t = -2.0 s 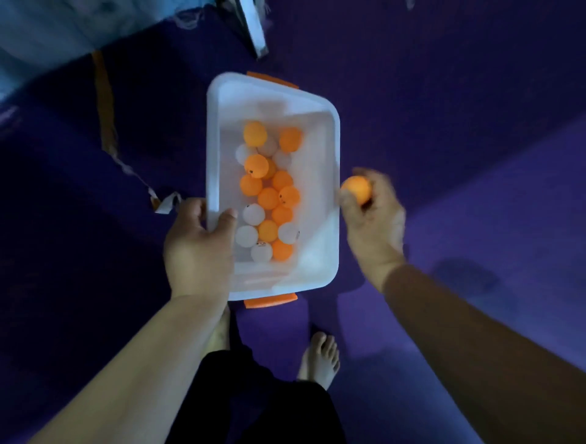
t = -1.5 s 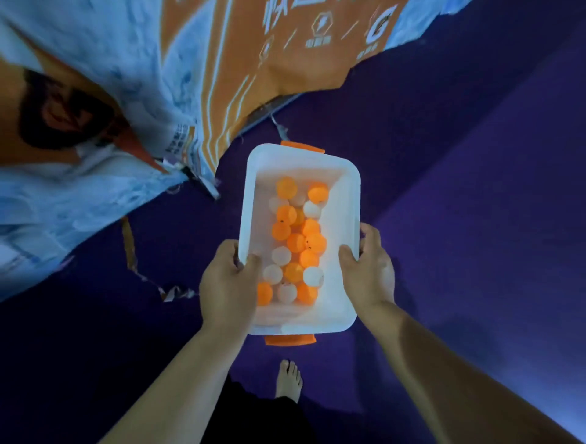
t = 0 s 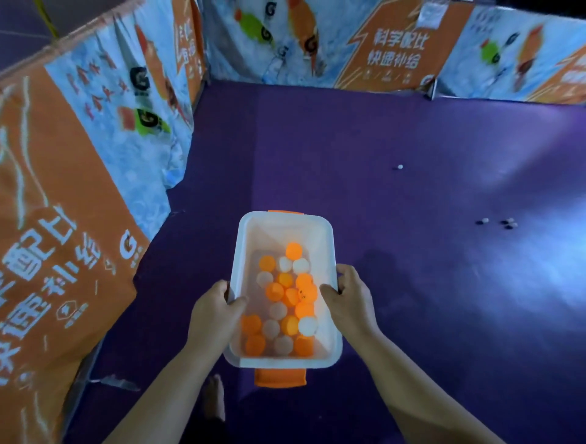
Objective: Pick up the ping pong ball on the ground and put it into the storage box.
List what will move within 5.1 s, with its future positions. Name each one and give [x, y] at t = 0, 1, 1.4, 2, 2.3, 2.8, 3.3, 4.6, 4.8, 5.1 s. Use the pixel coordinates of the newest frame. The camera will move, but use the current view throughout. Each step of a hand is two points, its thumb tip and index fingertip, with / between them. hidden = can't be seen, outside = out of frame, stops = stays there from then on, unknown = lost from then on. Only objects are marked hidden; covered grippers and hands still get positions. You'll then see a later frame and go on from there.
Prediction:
white storage box with orange latches: [284, 291] [381, 141] [388, 109] [425, 96] [452, 96] [465, 98] [464, 102] [434, 173] [441, 172] [463, 166]
white ping pong ball: [400, 167] [400, 167] [400, 167] [400, 167] [400, 167] [400, 167] [400, 167] [408, 165] [435, 159] [459, 163]
left hand: [242, 298]/[231, 307] [365, 131]/[362, 132] [372, 103]/[370, 104] [415, 90]/[414, 90] [442, 89]/[442, 89] [456, 91]/[454, 92] [455, 97]/[454, 97] [409, 165]/[408, 165] [436, 160]/[434, 159] [453, 158]/[451, 158]
right hand: [324, 282]/[330, 268] [400, 151]/[409, 146] [403, 116]/[410, 111] [436, 104]/[444, 102] [462, 103]/[469, 105] [476, 103]/[481, 105] [471, 109]/[472, 109] [439, 176]/[439, 176] [446, 174]/[446, 174] [468, 170]/[469, 169]

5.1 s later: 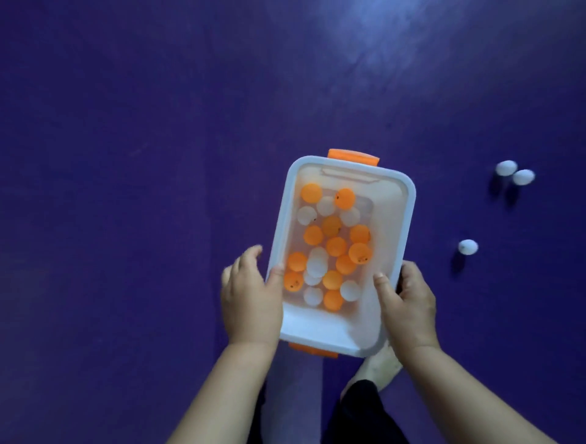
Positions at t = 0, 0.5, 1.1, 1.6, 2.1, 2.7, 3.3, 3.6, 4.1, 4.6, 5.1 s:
white storage box with orange latches: [339, 255] [502, 193] [499, 121] [489, 118] [499, 116] [502, 113] [526, 112] outside hidden hidden hidden
white ping pong ball: [317, 262] [480, 217] [488, 136] [478, 128] [486, 126] [489, 122] [508, 124] outside hidden hidden hidden
white ping pong ball: [468, 247] [468, 247] [468, 247] [521, 178] [501, 136] [496, 134] [513, 141] outside hidden hidden hidden
white ping pong ball: [524, 177] [524, 177] [524, 177] [524, 177] [524, 177] [524, 179] [575, 163] outside hidden hidden hidden
white ping pong ball: [506, 168] [506, 168] [506, 168] [506, 168] [506, 168] [506, 168] [584, 147] outside hidden hidden hidden
left hand: [276, 262]/[264, 249] [459, 188]/[444, 208] [469, 118]/[459, 128] [463, 115]/[454, 121] [477, 112]/[460, 123] [482, 111]/[472, 119] [501, 109]/[484, 118] outside/[573, 85] unknown
right hand: [377, 272]/[381, 280] [563, 212]/[552, 229] [476, 238]/[487, 233] [521, 169]/[535, 164] [538, 173]/[538, 169] [522, 180]/[526, 175] [579, 138]/outside outside unknown

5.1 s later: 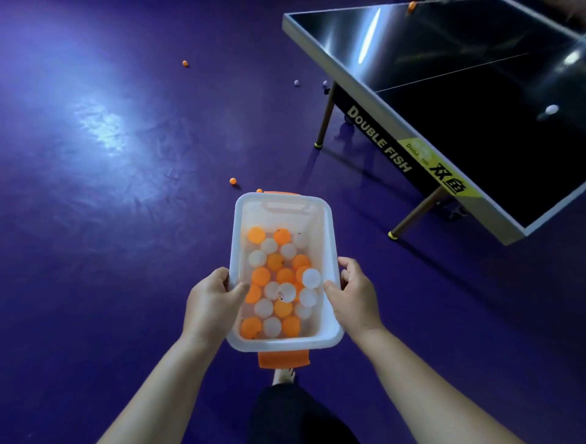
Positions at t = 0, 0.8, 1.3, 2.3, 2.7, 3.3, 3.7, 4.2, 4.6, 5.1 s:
white storage box with orange latches: [285, 272] [245, 127] [219, 82] [213, 149] [209, 157] [203, 169] [204, 161] [192, 112] [145, 59] [92, 25]
white ping pong ball: [286, 292] [250, 139] [221, 91] [218, 151] [212, 159] [204, 171] [205, 165] [193, 115] [145, 61] [96, 26]
orange ping pong ball: [259, 190] [259, 190] [259, 190] [259, 190] [255, 192] [239, 170] [226, 154] hidden hidden hidden
orange ping pong ball: [233, 181] [233, 181] [233, 181] [233, 181] [233, 181] [229, 181] [221, 151] hidden hidden hidden
left hand: [243, 279]/[229, 296] [215, 134]/[209, 137] [195, 83]/[194, 88] [206, 153]/[207, 154] unknown
right hand: [325, 282]/[331, 263] [272, 130]/[276, 123] [275, 92]/[272, 93] [251, 166]/[250, 168] [249, 189]/[253, 187] [227, 181]/[226, 176] [217, 149]/[220, 147] [206, 110]/[207, 103] [166, 62]/[163, 56] [115, 24]/[110, 20]

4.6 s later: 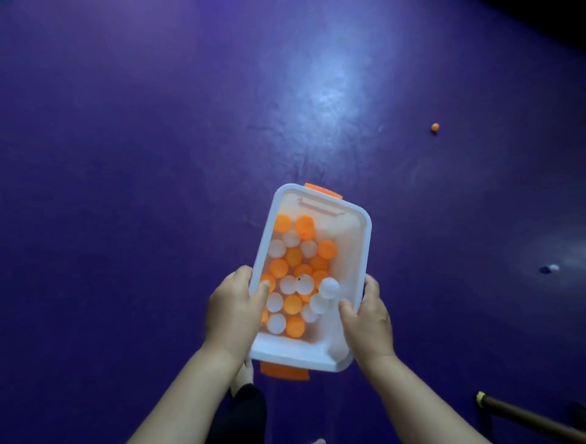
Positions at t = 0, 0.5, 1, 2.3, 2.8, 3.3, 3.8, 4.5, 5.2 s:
white storage box with orange latches: [309, 278] [228, 239] [379, 147] outside outside [546, 115] [492, 145] [498, 139] [580, 142]
white ping pong ball: [305, 284] [231, 249] [384, 160] outside outside [545, 115] [483, 144] [489, 138] [571, 138]
orange ping pong ball: [435, 127] [435, 127] [435, 127] [435, 127] [435, 127] [435, 127] [436, 129] [485, 116] [573, 147]
left hand: [263, 279]/[252, 295] [160, 241]/[134, 264] [324, 147]/[312, 161] outside outside [540, 84]/[528, 96] [449, 129]/[446, 129] [498, 108]/[490, 109] [569, 126]/[565, 125]
right hand: [344, 300]/[355, 274] [285, 251]/[290, 227] [426, 163]/[428, 147] outside outside [563, 121]/[565, 123] [500, 148]/[503, 152] [504, 141]/[509, 144] [580, 153]/[583, 159]

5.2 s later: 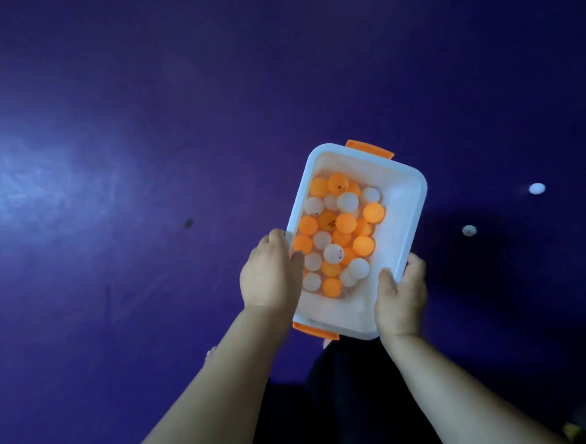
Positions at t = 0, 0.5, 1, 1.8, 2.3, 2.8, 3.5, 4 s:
white storage box with orange latches: [353, 241] [552, 185] [573, 124] [527, 126] outside outside outside outside
white ping pong ball: [333, 254] [531, 190] [557, 120] [519, 133] outside outside hidden hidden
orange ping pong ball: [346, 223] [526, 171] [543, 124] [513, 133] outside [575, 98] outside outside
white ping pong ball: [469, 231] hidden hidden [467, 228] hidden hidden outside hidden
white ping pong ball: [537, 189] [537, 189] [537, 189] [537, 189] [537, 189] [535, 186] outside hidden
left hand: [296, 245]/[286, 245] [503, 168]/[504, 178] [541, 106]/[529, 111] [509, 119]/[502, 121] outside [579, 80]/[576, 83] outside outside
right hand: [386, 270]/[397, 256] [576, 220]/[581, 210] outside/[582, 172] [473, 218]/[478, 225] [562, 206]/[555, 209] [544, 178]/[549, 178] outside outside

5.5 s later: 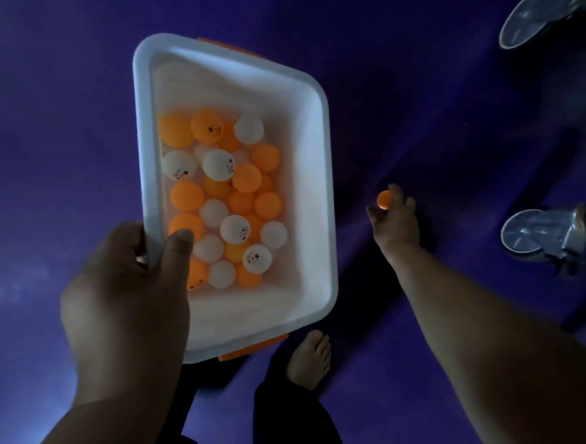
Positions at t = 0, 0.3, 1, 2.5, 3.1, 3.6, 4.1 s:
white storage box with orange latches: hidden [216, 143] hidden outside hidden hidden hidden
orange ping pong ball: [385, 200] [390, 148] hidden hidden hidden hidden hidden
right hand: [372, 208]/[391, 188] [380, 144]/[389, 147] unknown

